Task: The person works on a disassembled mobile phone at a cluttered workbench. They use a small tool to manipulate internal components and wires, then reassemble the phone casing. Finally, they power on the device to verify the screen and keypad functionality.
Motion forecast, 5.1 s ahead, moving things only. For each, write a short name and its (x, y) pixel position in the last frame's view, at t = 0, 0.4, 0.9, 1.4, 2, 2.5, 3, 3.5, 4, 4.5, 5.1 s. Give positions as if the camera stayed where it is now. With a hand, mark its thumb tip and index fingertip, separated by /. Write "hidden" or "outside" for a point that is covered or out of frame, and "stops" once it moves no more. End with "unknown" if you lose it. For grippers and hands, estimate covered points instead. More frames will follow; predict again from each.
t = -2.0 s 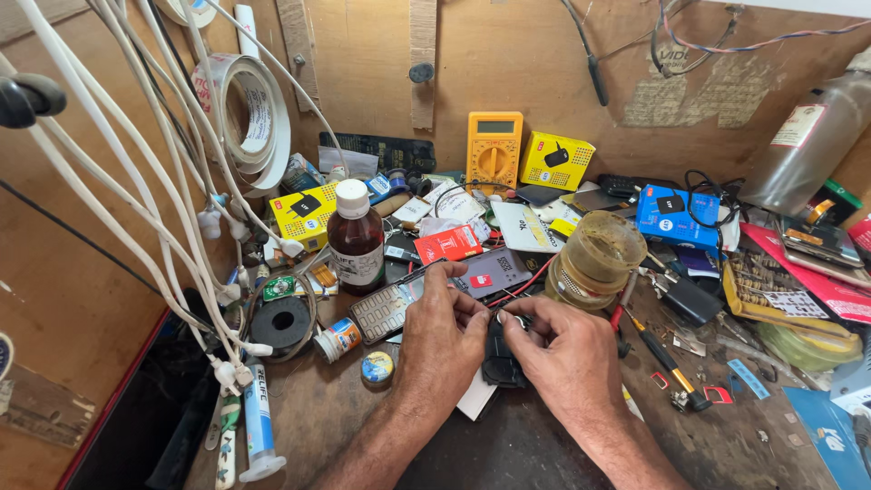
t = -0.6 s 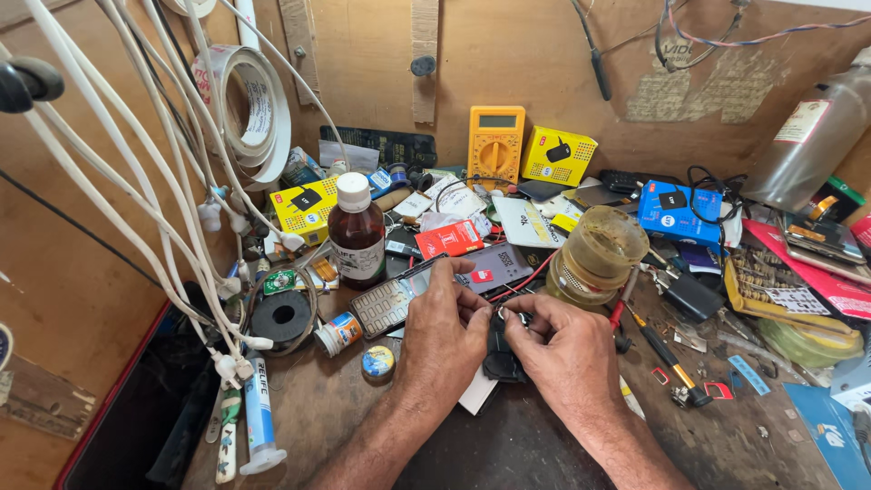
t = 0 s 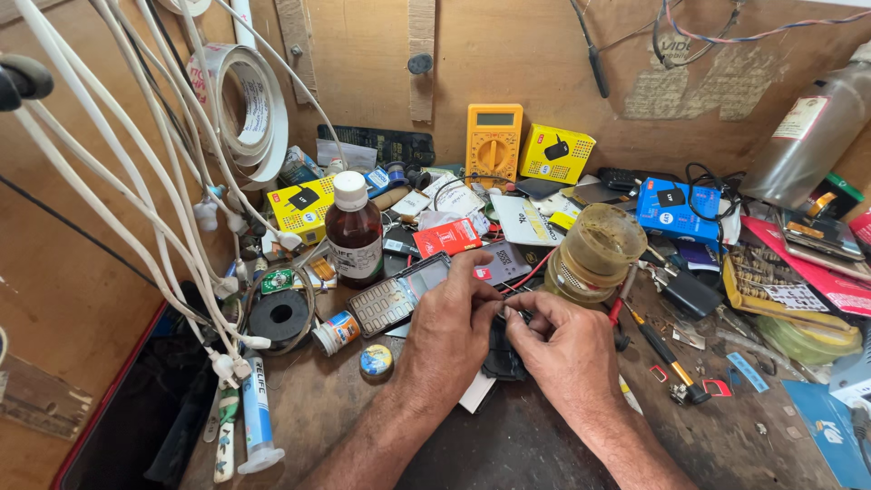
small oval phone speaker: (502, 313) (503, 313) (505, 313) (505, 313) (502, 312) (510, 316) (512, 316) (517, 312) (525, 313) (518, 311) (514, 311)
left hand: (493, 304)/(486, 258) (494, 306)/(496, 258) (494, 301)/(494, 253) (493, 299)/(494, 254) (490, 302)/(492, 257) (485, 306)/(496, 301) (493, 317)/(510, 303) (497, 325)/(511, 243) (481, 340)/(516, 250) (485, 340)/(505, 248) (484, 306)/(463, 237)
right hand: (511, 317)/(516, 302) (515, 317)/(520, 301) (516, 314)/(521, 304) (516, 314)/(518, 304) (513, 314)/(516, 304) (527, 329)/(529, 318) (527, 331)/(531, 319) (527, 328)/(529, 316) (552, 332)/(549, 308) (543, 340)/(538, 314) (536, 338)/(534, 320)

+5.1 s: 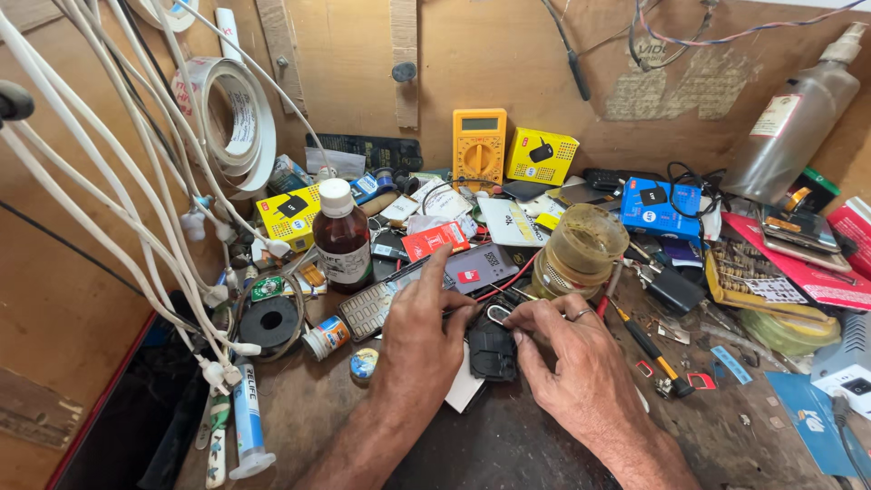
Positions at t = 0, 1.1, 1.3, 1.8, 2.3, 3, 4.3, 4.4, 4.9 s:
left hand: (469, 311)/(445, 245) (484, 312)/(468, 241) (487, 314)/(477, 244) (486, 310)/(468, 251) (481, 310)/(451, 238) (471, 320)/(457, 225) stops
right hand: (520, 341)/(517, 323) (519, 342)/(517, 318) (519, 343)/(518, 318) (518, 343)/(518, 320) (522, 343)/(518, 319) (521, 337)/(518, 312) (524, 327)/(508, 301) (521, 327)/(504, 304) (515, 330)/(500, 306)

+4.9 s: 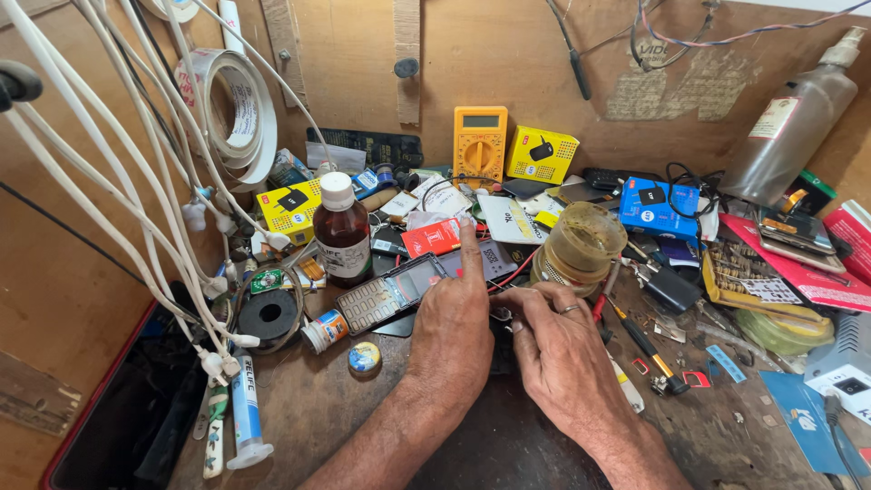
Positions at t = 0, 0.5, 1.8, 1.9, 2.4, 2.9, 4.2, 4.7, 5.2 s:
left hand: (471, 316)/(455, 223) (462, 323)/(443, 226) (472, 345)/(488, 257) (468, 349)/(486, 258) (468, 352)/(484, 262) (461, 357)/(478, 262) (462, 349)/(472, 257) (464, 300)/(463, 263) (474, 295)/(470, 262)
right hand: (516, 326)/(501, 302) (517, 327)/(502, 302) (534, 330)/(523, 305) (532, 332)/(523, 307) (525, 341)/(514, 314) (524, 341)/(515, 316) (537, 342)/(541, 313) (497, 307)/(519, 312) (500, 314)/(510, 312)

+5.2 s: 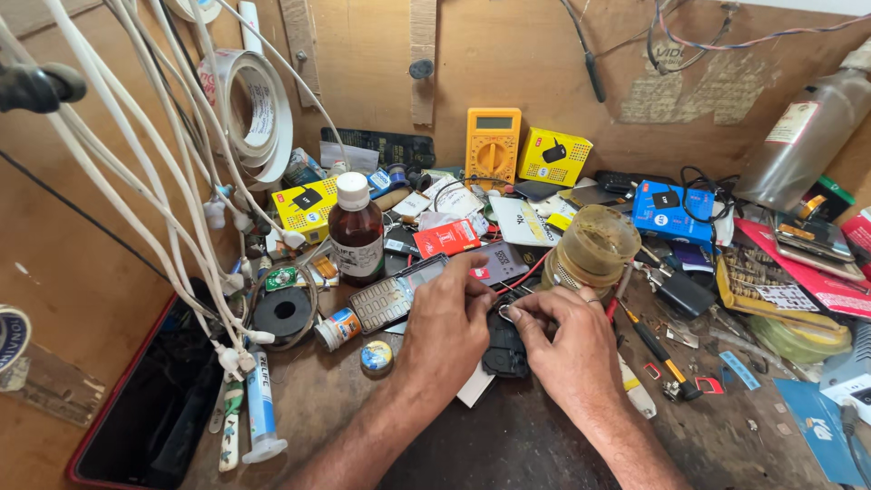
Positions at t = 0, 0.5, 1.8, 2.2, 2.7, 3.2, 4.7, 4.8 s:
left hand: (486, 295)/(483, 262) (505, 297)/(499, 261) (491, 298)/(492, 259) (480, 296)/(486, 254) (510, 343)/(478, 278) (516, 363)/(474, 271) (477, 352)/(473, 265) (482, 350)/(480, 265)
right hand: (512, 314)/(522, 313) (516, 319)/(523, 313) (526, 327)/(541, 322) (524, 317)/(529, 301) (522, 323)/(527, 307) (519, 320)/(538, 313) (517, 322)/(532, 323) (517, 323)/(530, 322)

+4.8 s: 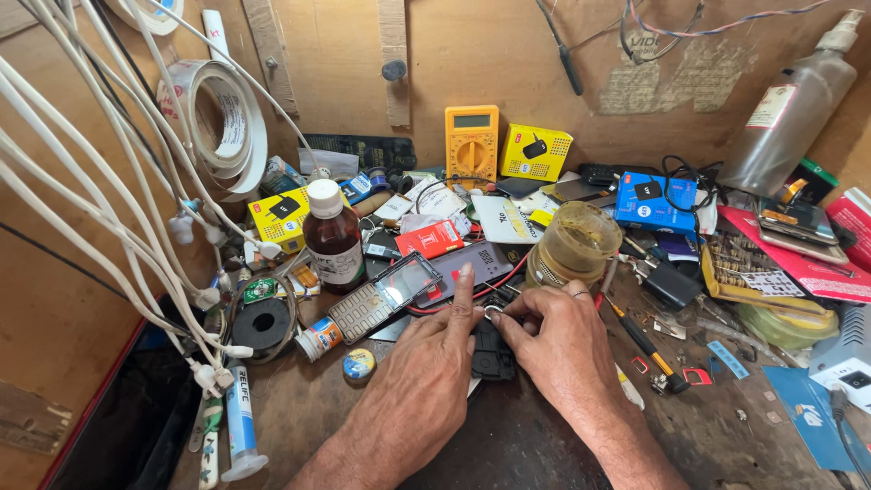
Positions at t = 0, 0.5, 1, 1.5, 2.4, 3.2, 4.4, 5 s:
left hand: (462, 353)/(456, 267) (464, 351)/(462, 270) (459, 362)/(462, 271) (462, 360)/(473, 279) (462, 362)/(470, 271) (459, 363)/(468, 279) (461, 363)/(460, 274) (469, 344)/(435, 265)
right hand: (498, 323)/(512, 321) (502, 325)/(513, 321) (501, 324)/(512, 322) (522, 318)/(515, 301) (527, 347)/(504, 328) (511, 329)/(513, 312) (498, 309)/(505, 302) (498, 312)/(504, 307)

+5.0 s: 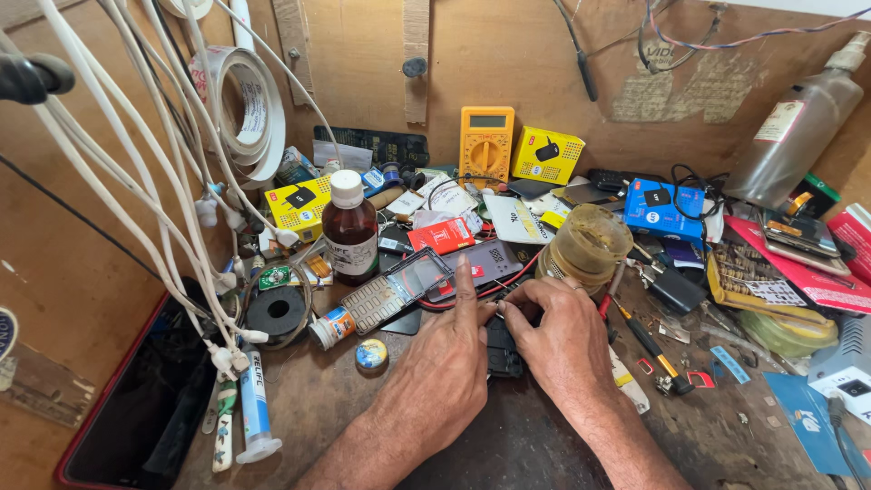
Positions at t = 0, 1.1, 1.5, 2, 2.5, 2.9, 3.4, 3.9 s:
black disassembled phone body: (502, 350) (513, 348) (512, 348) (528, 361) (504, 343) (505, 344) (503, 341) (506, 337)
left hand: (481, 342)/(451, 262) (500, 348)/(481, 271) (501, 348)/(482, 269) (504, 334)/(467, 262) (500, 319)/(454, 256) (497, 312)/(446, 256) stops
right hand: (509, 312)/(516, 307) (525, 319)/(530, 290) (521, 323)/(525, 296) (508, 385)/(509, 336) (524, 336)/(530, 316) (523, 315)/(526, 297) (525, 313)/(532, 292) (529, 310)/(537, 299)

